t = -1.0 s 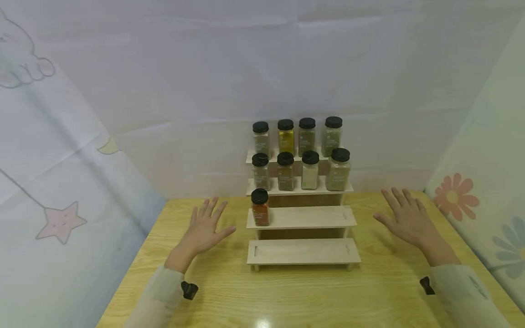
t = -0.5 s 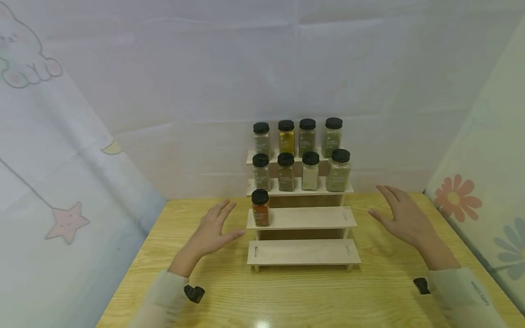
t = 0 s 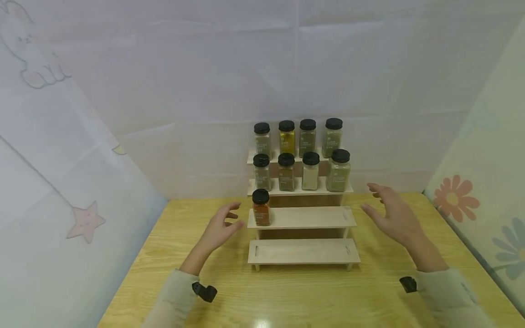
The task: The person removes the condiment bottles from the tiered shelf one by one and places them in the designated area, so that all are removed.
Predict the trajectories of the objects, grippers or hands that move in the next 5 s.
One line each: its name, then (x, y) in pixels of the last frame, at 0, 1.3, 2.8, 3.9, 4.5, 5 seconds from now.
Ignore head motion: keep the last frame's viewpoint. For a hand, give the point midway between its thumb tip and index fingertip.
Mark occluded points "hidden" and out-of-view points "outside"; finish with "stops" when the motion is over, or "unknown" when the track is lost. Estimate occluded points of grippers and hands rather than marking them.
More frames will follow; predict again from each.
right hand: (358, 196) (301, 195) (270, 199) (253, 199) (250, 199) (249, 201)

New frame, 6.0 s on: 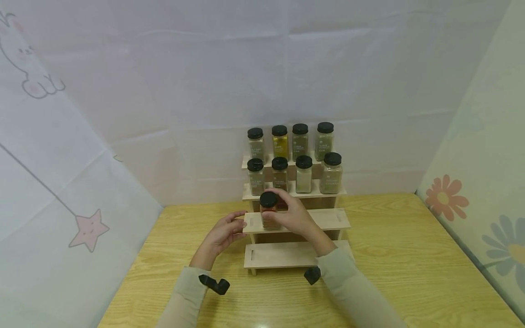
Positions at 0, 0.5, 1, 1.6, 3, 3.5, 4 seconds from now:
red spice jar with black lid: (270, 210) (291, 207) (320, 206) (348, 204) (363, 207) (361, 210) (359, 212)
right hand: (258, 203) (281, 200) (310, 198) (340, 196) (354, 198) (352, 201) (351, 204)

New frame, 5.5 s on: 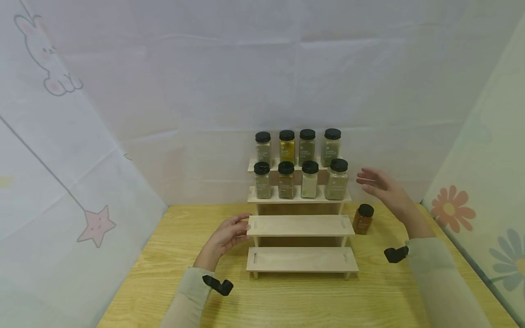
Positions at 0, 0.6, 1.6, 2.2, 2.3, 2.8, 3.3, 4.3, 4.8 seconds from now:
large beige spice jar with black lid: (336, 179) (336, 179) (336, 180) (337, 180) (336, 180) (347, 180) (364, 182) (391, 196) (392, 203)
right hand: (355, 178) (344, 170) (328, 171) (326, 170) (327, 170) (338, 170) (356, 172) (384, 188) (386, 194)

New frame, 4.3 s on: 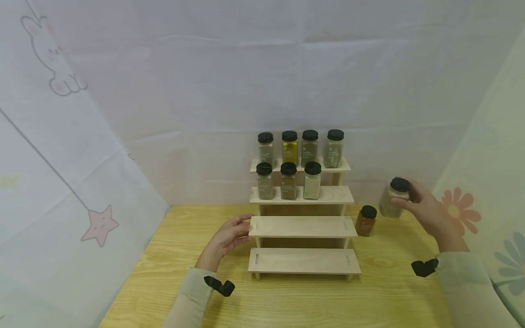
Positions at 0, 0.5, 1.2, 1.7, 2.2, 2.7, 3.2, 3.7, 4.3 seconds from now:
large beige spice jar with black lid: (395, 198) (395, 205) (393, 213) (391, 219) stops
right hand: (387, 189) (389, 195) (388, 204) (386, 208) (385, 209) (388, 209) (387, 188) (364, 175) (342, 175)

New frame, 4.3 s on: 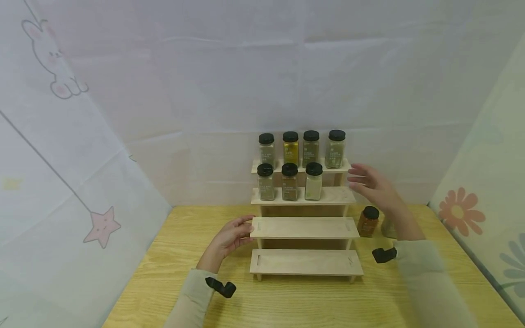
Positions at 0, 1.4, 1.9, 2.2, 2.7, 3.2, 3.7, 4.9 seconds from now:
white spice jar with black lid: (313, 181) (313, 181) (313, 182) (312, 181) (313, 182) (321, 179) (344, 181) (405, 196)
right hand: (344, 175) (315, 175) (309, 173) (305, 173) (305, 173) (314, 171) (337, 171) (398, 188)

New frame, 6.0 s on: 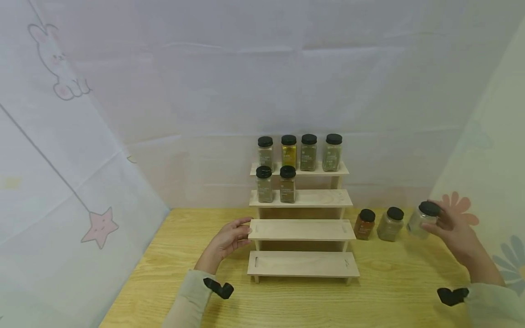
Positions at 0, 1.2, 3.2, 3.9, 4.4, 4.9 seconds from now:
white spice jar with black lid: (423, 220) (417, 229) stops
right hand: (417, 213) (411, 221) (412, 220) (413, 199) (393, 186) (369, 180)

